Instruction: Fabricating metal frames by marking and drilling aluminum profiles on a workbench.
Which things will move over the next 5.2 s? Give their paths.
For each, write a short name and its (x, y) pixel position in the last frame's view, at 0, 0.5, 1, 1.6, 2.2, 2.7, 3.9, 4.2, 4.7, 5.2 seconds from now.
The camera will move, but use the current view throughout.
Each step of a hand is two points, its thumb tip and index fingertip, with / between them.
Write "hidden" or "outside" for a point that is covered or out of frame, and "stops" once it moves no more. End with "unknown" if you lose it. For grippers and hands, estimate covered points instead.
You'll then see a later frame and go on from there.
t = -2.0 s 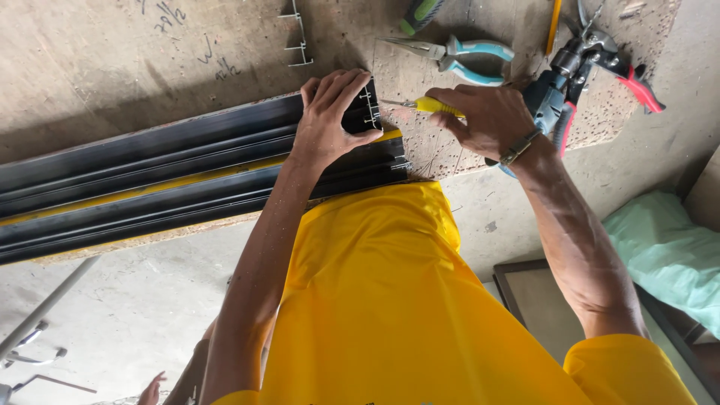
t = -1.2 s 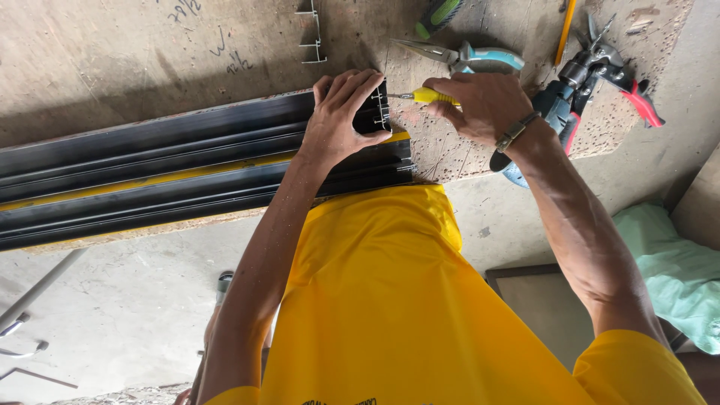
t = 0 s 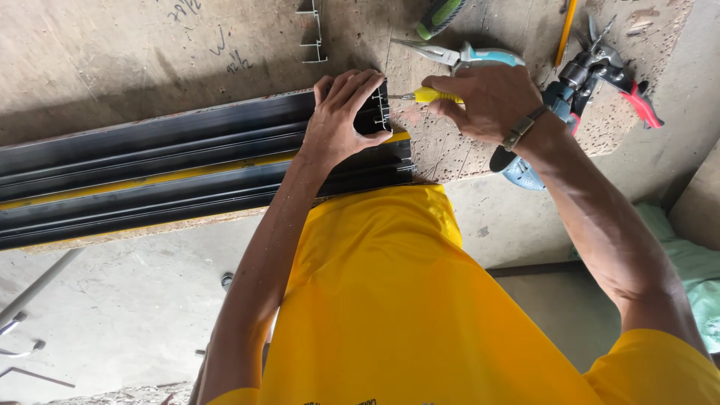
yellow utility knife: (434, 97) (431, 93) (443, 120) (440, 125) (432, 121) (450, 124) (433, 127) stops
right hand: (430, 102)/(427, 85) (428, 100)/(425, 81) (442, 128)/(436, 104) (437, 134)/(432, 111) (427, 128)/(425, 110) (446, 131)/(440, 108) (430, 134)/(422, 110) stops

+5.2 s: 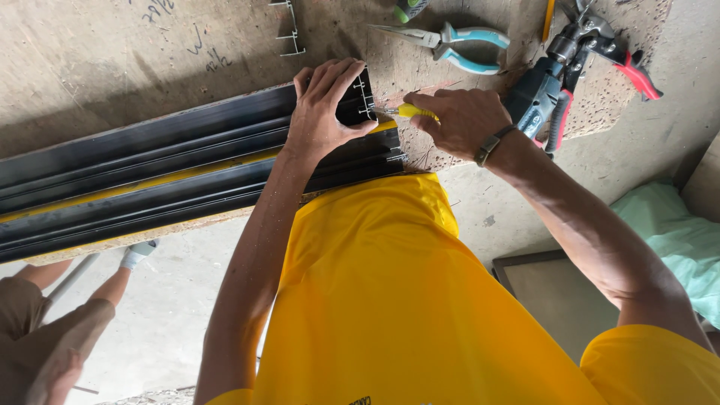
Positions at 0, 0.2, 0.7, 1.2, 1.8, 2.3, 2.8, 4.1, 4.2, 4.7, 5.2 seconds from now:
yellow utility knife: (417, 113) (422, 113) (430, 101) (423, 87) stops
dark teal electric drill: (532, 98) (532, 98) (532, 98) (538, 108) (539, 126) (505, 243) (457, 257) (436, 255) stops
short black aluminum profile offcut: (363, 96) (364, 95) (355, 97) (183, 16) (212, 22) hidden hidden hidden hidden hidden hidden
long black aluminum profile with yellow strip: (200, 197) (200, 197) (200, 197) (200, 197) (197, 194) (210, 191) (223, 188) (236, 186) stops
left hand: (372, 117)/(363, 65) (373, 118)/(363, 66) (372, 119)/(346, 64) (248, 56)/(141, 11) (388, 177)/(377, 133) (385, 172)/(378, 140) (412, 182)/(382, 135) stops
right hand: (410, 118)/(406, 97) (422, 121)/(426, 95) (434, 117)/(434, 82) (500, 141)/(574, 91) (492, 155)/(563, 127) (498, 289)/(529, 240) (453, 296)/(473, 249) (427, 292)/(447, 245) (426, 291)/(447, 244) (426, 291)/(446, 243) (425, 289)/(440, 238)

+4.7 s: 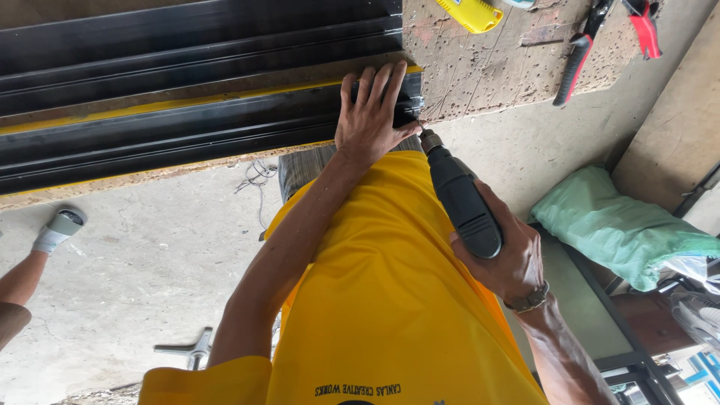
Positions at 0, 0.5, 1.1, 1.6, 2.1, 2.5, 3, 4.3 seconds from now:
dark teal electric drill: (462, 199) (463, 195) (458, 172) (466, 169) (466, 171) (471, 172) (471, 175) (455, 191)
left hand: (422, 124)/(401, 63) (419, 126)/(401, 62) (409, 126)/(398, 67) (410, 126)/(397, 66) (410, 118)/(396, 65) stops
right hand: (456, 237)/(482, 183) (459, 233)/(481, 174) (457, 207)/(461, 132) (464, 201)/(472, 133) (462, 206)/(475, 137) (465, 205)/(481, 140) (465, 208)/(479, 145) (445, 225)/(456, 158)

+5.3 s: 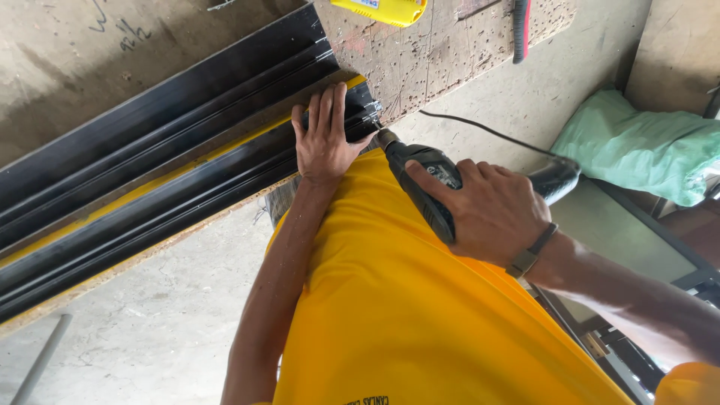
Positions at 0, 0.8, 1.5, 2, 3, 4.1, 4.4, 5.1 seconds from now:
dark teal electric drill: (431, 187) (429, 180) (418, 177) (442, 163) (493, 197) (454, 167) (445, 162) (443, 158)
long black aluminum profile with yellow strip: (189, 194) (187, 197) (183, 198) (180, 196) (140, 236) (162, 210) (164, 204) (163, 202)
left hand: (378, 123)/(341, 87) (373, 124)/(340, 86) (376, 126)/(341, 85) (372, 122)/(341, 83) (490, 119)/(472, 148) (376, 95)/(351, 76) (372, 94)/(353, 80) (370, 91)/(353, 81)
right hand: (431, 219)/(407, 163) (445, 191)/(398, 168) (425, 212)/(399, 160) (451, 201)/(448, 136) (486, 224)/(516, 189) (456, 200)/(464, 144) (449, 196)/(456, 140) (448, 193)/(453, 133)

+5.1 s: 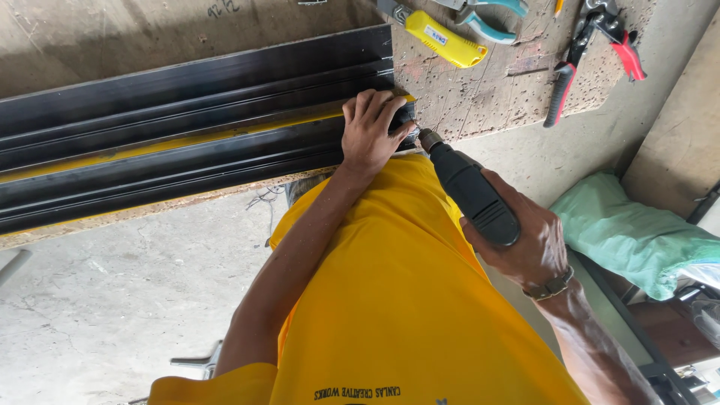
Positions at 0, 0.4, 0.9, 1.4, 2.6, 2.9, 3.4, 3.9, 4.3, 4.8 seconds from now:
dark teal electric drill: (472, 194) (469, 193) (466, 191) (452, 177) (463, 158) (451, 174) (448, 179) (458, 175) (457, 168) (455, 167)
left hand: (416, 116)/(404, 103) (414, 115)/(403, 102) (417, 120)/(402, 100) (389, 146)/(382, 98) (388, 157)/(381, 100) (390, 159)/(381, 102) (390, 158)/(381, 101) (386, 148)/(382, 99) stops
right hand: (469, 227)/(488, 174) (463, 225)/(485, 172) (458, 222)/(480, 168) (449, 218)/(456, 146) (467, 191)/(468, 129) (457, 204)/(452, 143) (451, 208)/(445, 151) (465, 219)/(460, 145) (462, 204)/(453, 139) (463, 200)/(452, 133)

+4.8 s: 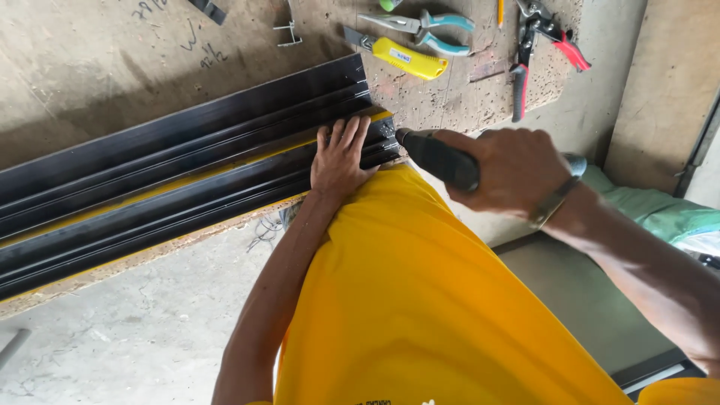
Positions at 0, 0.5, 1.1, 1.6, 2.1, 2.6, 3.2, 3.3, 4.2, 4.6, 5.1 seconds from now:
dark teal electric drill: (441, 161) (438, 158) (427, 180) (434, 172) (577, 155) (502, 158) (465, 181) (460, 179) (442, 157) (438, 157) (436, 158)
long black aluminum profile with yellow strip: (199, 199) (194, 199) (188, 203) (184, 209) (174, 217) stops
left hand: (376, 162)/(367, 118) (375, 162)/(366, 116) (377, 165)/(369, 118) (376, 171)/(367, 119) (380, 157)/(362, 119) (375, 117)/(339, 73) (442, 105)/(438, 131) (439, 108)/(434, 128) (379, 116)/(345, 64) stops
right hand: (454, 188)/(432, 131) (444, 184)/(431, 132) (432, 218)/(422, 161) (439, 201)/(429, 148) (573, 190)/(590, 128) (497, 183)/(518, 137) (462, 207)/(485, 162) (457, 204)/(475, 159) (443, 183)/(452, 136) (441, 185)/(447, 138) (437, 187)/(444, 139)

